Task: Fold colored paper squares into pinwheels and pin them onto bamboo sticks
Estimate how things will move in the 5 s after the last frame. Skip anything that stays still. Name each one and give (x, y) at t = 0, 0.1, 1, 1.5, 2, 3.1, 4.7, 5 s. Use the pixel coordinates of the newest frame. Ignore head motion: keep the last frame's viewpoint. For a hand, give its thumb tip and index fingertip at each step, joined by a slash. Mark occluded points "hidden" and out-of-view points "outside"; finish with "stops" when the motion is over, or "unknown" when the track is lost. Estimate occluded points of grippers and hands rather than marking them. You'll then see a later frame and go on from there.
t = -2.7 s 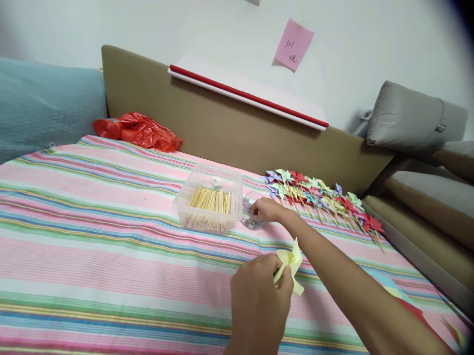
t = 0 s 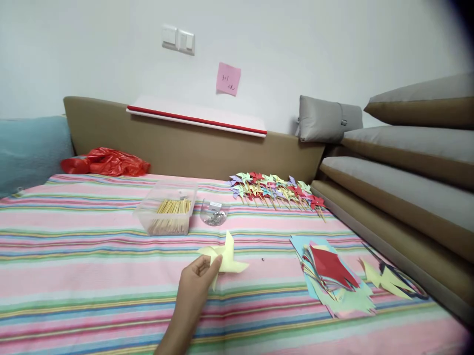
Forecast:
yellow paper pinwheel: (224, 255) (227, 253) (244, 247) (261, 252) (263, 252) (264, 254) (269, 260) (268, 267)
small metal thumbtack: (263, 259) (263, 259) (272, 252) (262, 263) (263, 263) hidden hidden hidden
left hand: (224, 255)/(213, 273) (224, 254)/(211, 274) (241, 249)/(230, 266) (261, 257)/(253, 272) (262, 258)/(258, 270) (262, 263)/(263, 259) (261, 270)/(266, 264) (256, 277)/(265, 266)

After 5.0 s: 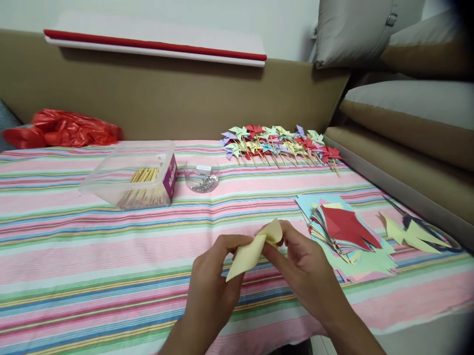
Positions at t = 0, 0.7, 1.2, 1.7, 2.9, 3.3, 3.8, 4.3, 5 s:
yellow paper pinwheel: (258, 245) (261, 295) (257, 294) (257, 297) (210, 248) (256, 197) (268, 195) (265, 196) (286, 207)
left hand: (241, 257)/(252, 244) (248, 318)/(253, 278) unknown
right hand: (260, 241)/(259, 244) (265, 273)/(260, 279) (267, 278)/(260, 284) (267, 275)/(258, 279) (218, 239)/(214, 243) (255, 198)/(253, 197) (267, 197)/(262, 197) (267, 197)/(263, 198) (278, 206)/(272, 202)

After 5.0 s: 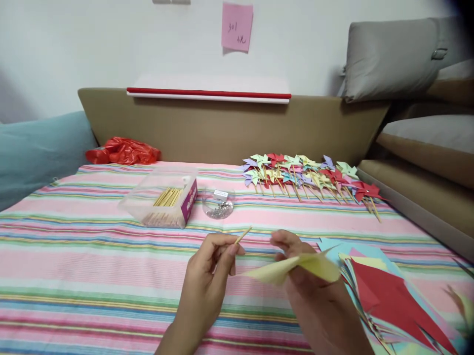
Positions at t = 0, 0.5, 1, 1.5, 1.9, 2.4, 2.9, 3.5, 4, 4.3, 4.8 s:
yellow paper pinwheel: (296, 267) (214, 289) (212, 302) (209, 309) (209, 318) (206, 320) (207, 318) (187, 354) outside outside (258, 256)
small metal thumbtack: hidden (225, 268) (229, 276) (226, 281) (223, 289) (223, 291) (224, 290) hidden hidden hidden hidden
bamboo stick: (241, 238) (227, 251) (228, 267) (226, 273) (223, 280) (222, 282) (222, 282) (199, 335) (192, 346) (191, 350) (231, 268)
left hand: (233, 247)/(237, 245) (225, 257)/(223, 261) (216, 240)/(224, 224) (217, 243)/(226, 229) (222, 275)/(218, 281) (207, 268)/(216, 281) (209, 280)/(216, 281) (201, 298)/(195, 315) (193, 311)/(189, 320) (193, 311)/(184, 324) (232, 273)/(238, 277)
right hand: (287, 265)/(281, 257) (244, 287)/(230, 277) (255, 295)/(235, 286) (252, 295)/(232, 290) (246, 302)/(232, 299) (243, 298)/(230, 297) (244, 298)/(231, 295) (269, 303)/(221, 342) (231, 314)/(203, 349) unknown

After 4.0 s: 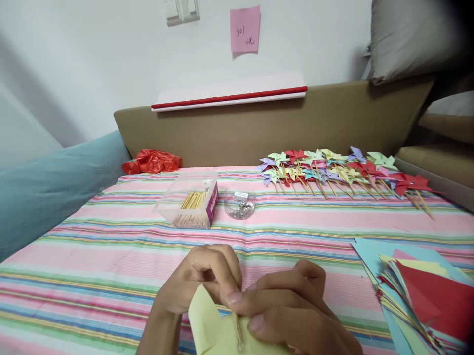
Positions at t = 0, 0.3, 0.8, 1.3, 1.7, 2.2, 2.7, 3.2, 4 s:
yellow paper pinwheel: (231, 333) (227, 335) (291, 252) (247, 205) (249, 209) (361, 149) (338, 167) (336, 164) hidden
bamboo stick: (238, 328) (236, 333) (263, 264) (251, 246) (253, 241) (368, 186) (349, 183) (344, 182) hidden
left hand: (233, 300)/(231, 307) (234, 299)/(226, 311) (263, 268)/(269, 273) (251, 233)/(255, 232) (257, 238)/(259, 235) (268, 243)/(271, 255) (256, 233)/(258, 260) (249, 229)/(243, 262) (249, 232)/(238, 260)

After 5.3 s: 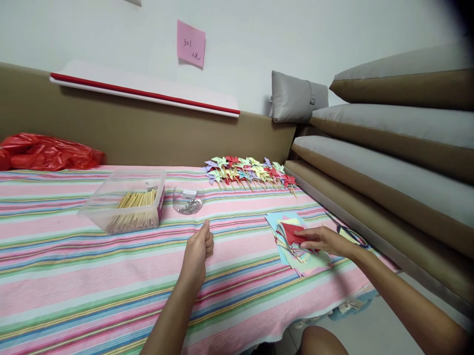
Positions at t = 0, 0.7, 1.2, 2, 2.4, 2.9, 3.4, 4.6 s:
red paper square: (294, 233) (300, 229) (293, 202) (205, 221) (214, 218) (217, 218) (217, 218) (231, 215)
left hand: (212, 219)/(201, 242) (215, 219)/(204, 243) (228, 224)/(226, 237) (206, 219)/(208, 220) (216, 219)/(219, 220) (222, 224)/(225, 226) (224, 223)/(226, 226) (229, 226)/(227, 224)
right hand: (301, 245)/(293, 236) (306, 232)/(301, 231) (295, 202)/(292, 201) (222, 235)/(215, 229) (225, 224)/(222, 227) (227, 222)/(226, 226) (226, 223)/(225, 227) (233, 213)/(228, 215)

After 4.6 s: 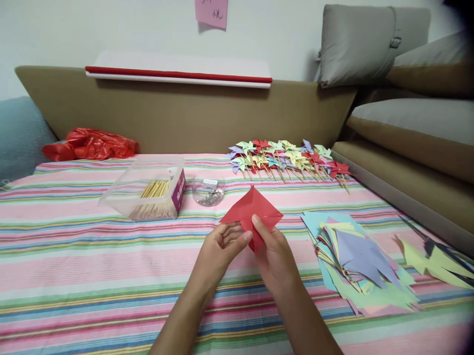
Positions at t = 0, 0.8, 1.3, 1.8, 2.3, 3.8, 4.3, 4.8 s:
red paper square: (252, 214) (252, 215) (251, 216) (234, 215) (222, 212) (239, 215) (240, 215) (241, 223)
left hand: (248, 230)/(246, 225) (248, 228)/(250, 227) (244, 225)/(242, 226) (231, 219)/(229, 224) (221, 215)/(219, 220) (240, 226)/(230, 232) (239, 224)/(226, 233) (243, 233)/(230, 228)
right hand: (254, 214)/(248, 213) (254, 215)/(250, 218) (253, 217)/(247, 218) (252, 219)/(249, 216) (239, 235)/(233, 235) (248, 225)/(247, 229) (245, 224)/(261, 209) (244, 233)/(240, 225)

